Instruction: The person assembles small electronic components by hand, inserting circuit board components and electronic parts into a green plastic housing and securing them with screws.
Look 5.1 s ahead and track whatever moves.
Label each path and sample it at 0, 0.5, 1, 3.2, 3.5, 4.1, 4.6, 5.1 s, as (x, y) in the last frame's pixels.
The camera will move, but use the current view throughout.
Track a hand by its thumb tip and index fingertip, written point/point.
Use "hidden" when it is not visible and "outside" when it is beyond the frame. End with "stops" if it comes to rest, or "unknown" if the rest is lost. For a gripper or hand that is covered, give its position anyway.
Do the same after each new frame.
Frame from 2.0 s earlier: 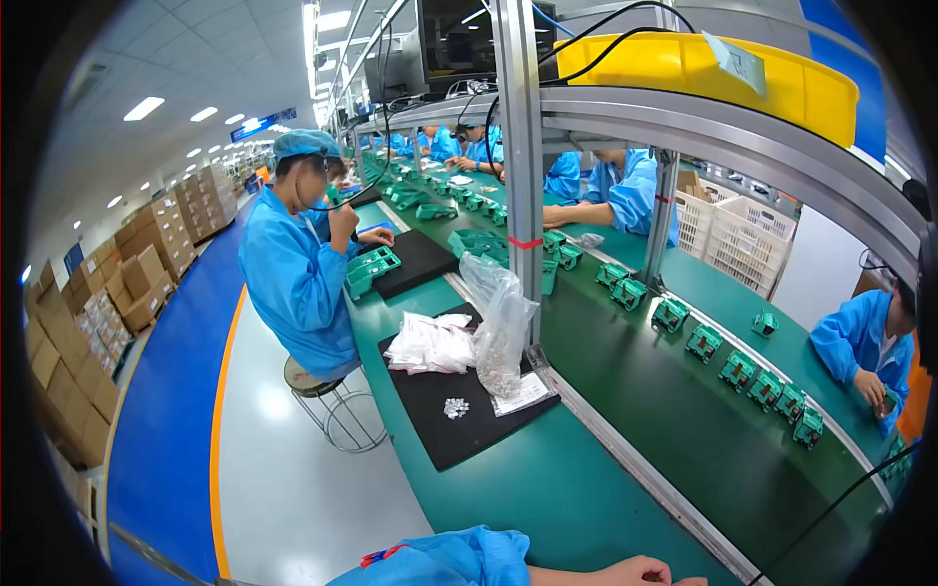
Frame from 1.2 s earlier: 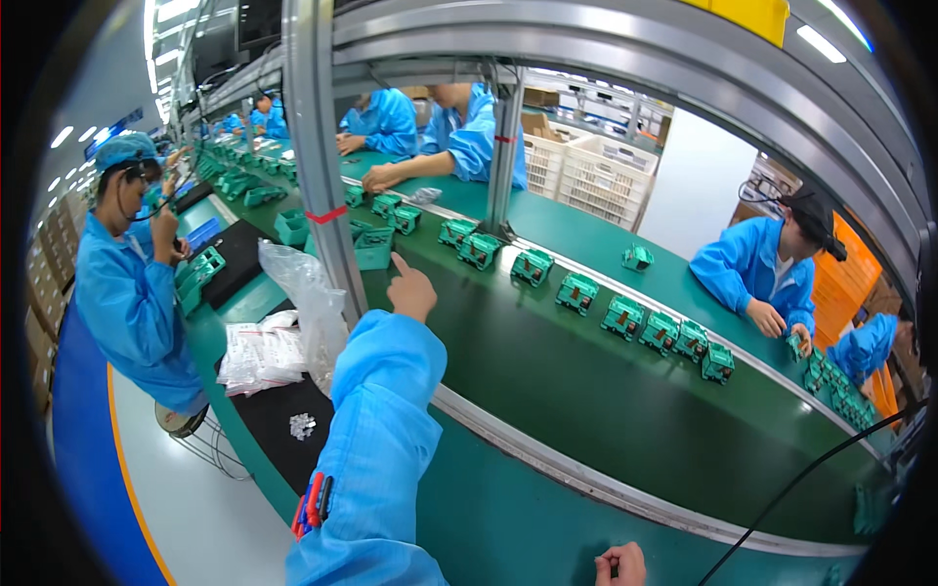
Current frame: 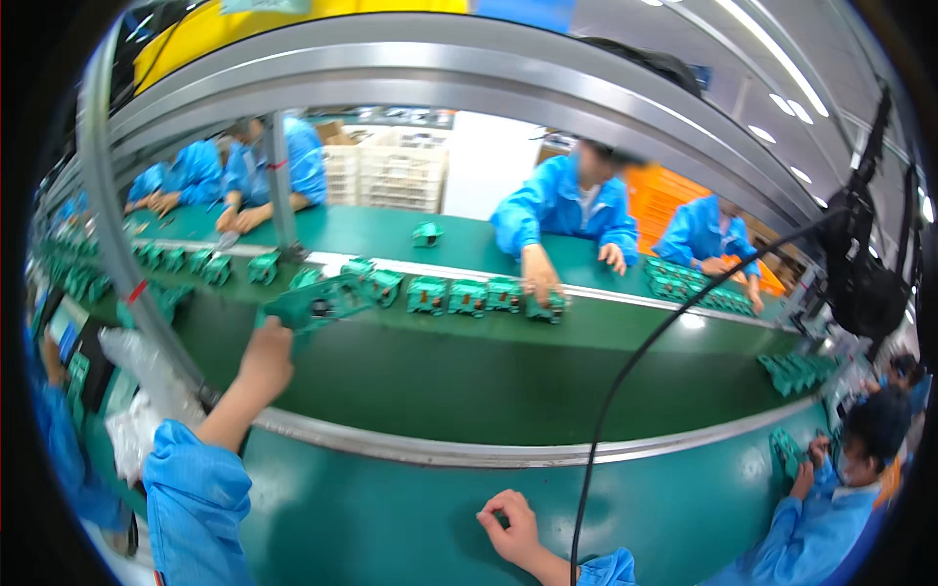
green plastic housing with black fan: (315, 305) (478, 533) (470, 530) hidden hidden hidden hidden hidden
handful of small white plastic parts: (186, 496) (186, 496) (186, 496) (182, 485) hidden hidden hidden (223, 483)
left hand: (276, 359)/(283, 344) (442, 504)/(449, 493) (474, 546)/(449, 493) (199, 476)/(178, 470) (197, 474)/(183, 474) (173, 459)/(178, 472) (186, 460)/(189, 476) (239, 459)/(238, 473)
right hand: (481, 517)/(489, 516) (532, 509)/(532, 511) (512, 516)/(516, 513) unknown

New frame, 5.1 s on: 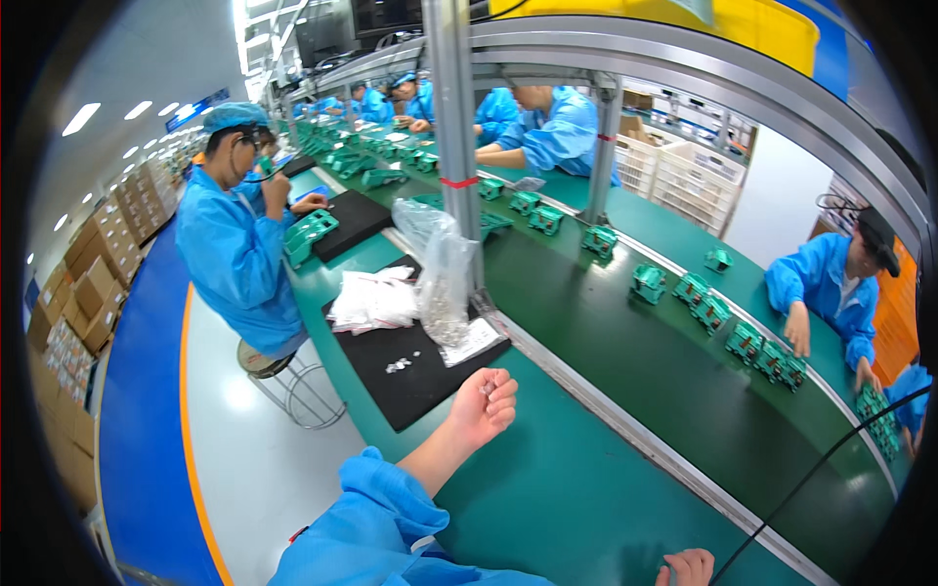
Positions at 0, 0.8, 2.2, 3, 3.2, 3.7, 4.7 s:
left hand: (501, 376)/(493, 387) (612, 533)/(622, 545) (610, 551)/(621, 554) (615, 547)/(618, 551) (611, 547)/(614, 551) (622, 548)/(619, 561) (618, 392)/(625, 388)
right hand: (668, 567)/(672, 556) (604, 566)/(623, 558) (626, 560)/(627, 555) (628, 556)/(633, 556) (626, 557)/(631, 556) (638, 570)/(637, 568) (683, 573)/(683, 573)

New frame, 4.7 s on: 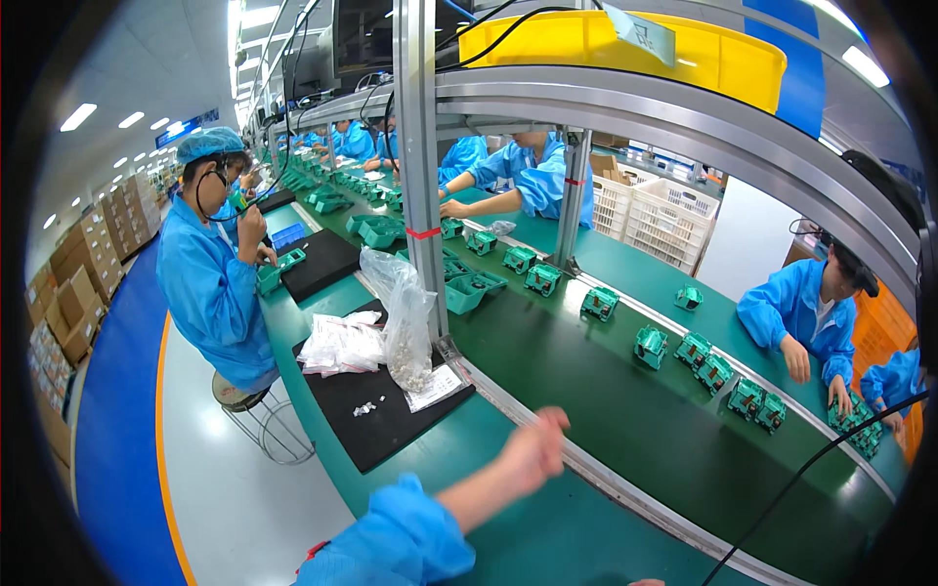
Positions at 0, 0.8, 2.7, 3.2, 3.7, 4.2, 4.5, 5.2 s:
green plastic housing with black fan: (472, 290) (494, 295) (591, 573) (584, 567) outside hidden hidden hidden
left hand: (553, 422)/(560, 419) (476, 310)/(474, 308) unknown
right hand: outside (607, 585)/(612, 584) outside (625, 582)/(626, 570) outside unknown

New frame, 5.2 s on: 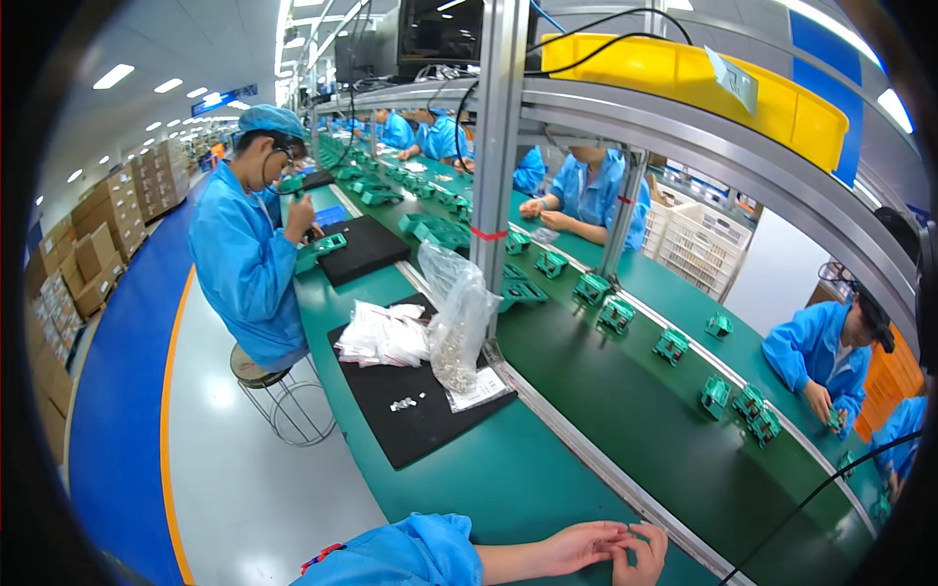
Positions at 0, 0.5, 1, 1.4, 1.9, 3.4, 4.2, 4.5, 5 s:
green plastic housing with black fan: (519, 290) (519, 290) (534, 289) (534, 308) (661, 551) (641, 579) stops
left hand: (614, 528)/(629, 528) (598, 490)/(609, 491) (520, 303)/(511, 300) (507, 303)/(505, 303) (620, 508)/(630, 509) outside outside unknown
right hand: (620, 546)/(625, 544) (627, 539)/(631, 541) (585, 543)/(589, 541) (580, 532)/(581, 533) (646, 573)/(650, 576) outside (649, 583)/(655, 580) stops

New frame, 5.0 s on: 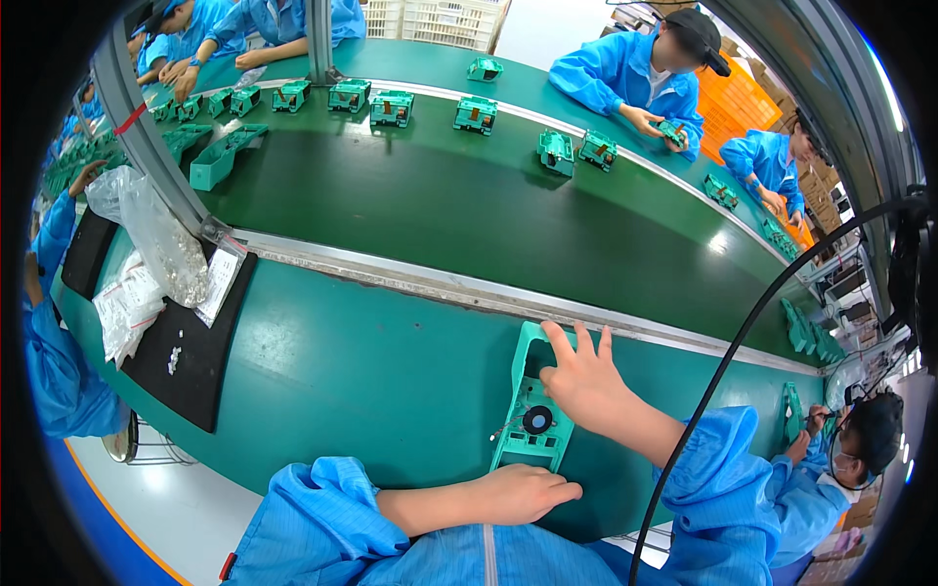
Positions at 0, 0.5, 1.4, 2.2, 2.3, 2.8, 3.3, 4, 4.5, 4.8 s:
green plastic housing with black fan: (538, 404) (536, 404) (660, 393) (793, 411) stops
green plastic housing with black fan: (226, 155) (226, 155) (226, 155) (226, 155) (226, 155) (226, 155) (226, 155) (350, 151) (570, 420) (573, 421)
right hand: (558, 391)/(565, 382) (555, 385)/(556, 374) (686, 433)/(692, 427) (472, 423)/(480, 415) (421, 426)/(431, 417) (509, 416)/(511, 397) (561, 402)/(557, 402) (532, 392)/(527, 390) (608, 396)/(613, 399) (600, 416)/(606, 415)

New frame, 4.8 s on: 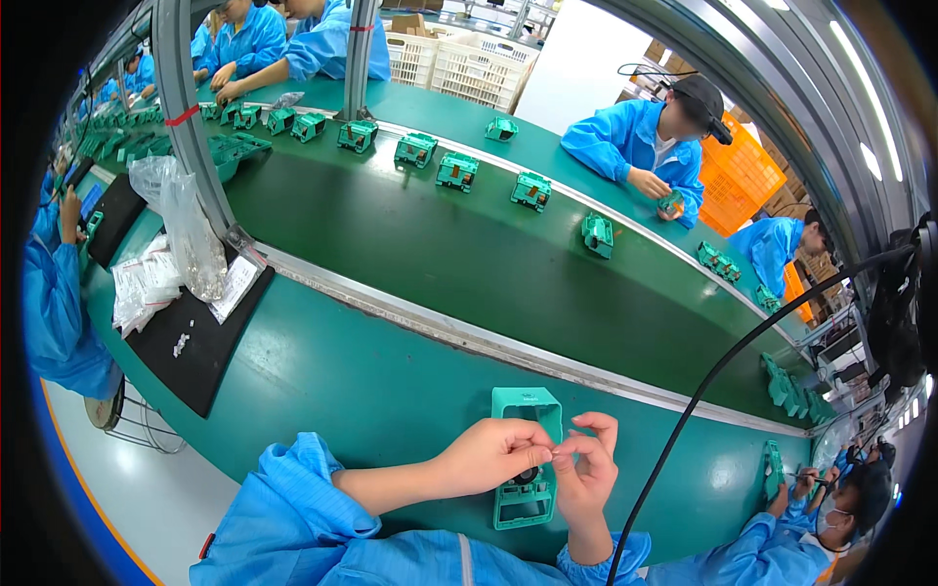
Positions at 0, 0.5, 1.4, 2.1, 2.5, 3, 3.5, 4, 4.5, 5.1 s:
green plastic housing with black fan: (526, 456) (526, 456) (524, 458) (521, 458) (524, 456) (544, 457) (735, 470) (738, 477) stops
left hand: (547, 456)/(549, 459) (537, 478)/(533, 483) (544, 543)/(560, 535) (539, 545)/(558, 538) (538, 544)/(556, 538) (534, 549)/(549, 542) (511, 455)/(515, 471) (456, 378)/(466, 392) (473, 387)/(493, 398) (505, 405)/(512, 407)
right hand: (550, 452)/(556, 453) (546, 479)/(552, 474) (538, 448)/(546, 444) (539, 444)/(543, 445) (538, 441)/(538, 431) (600, 454)/(592, 449) (717, 485)/(728, 484) (463, 422)/(471, 403) (479, 416)/(485, 410) (515, 408)/(522, 407)

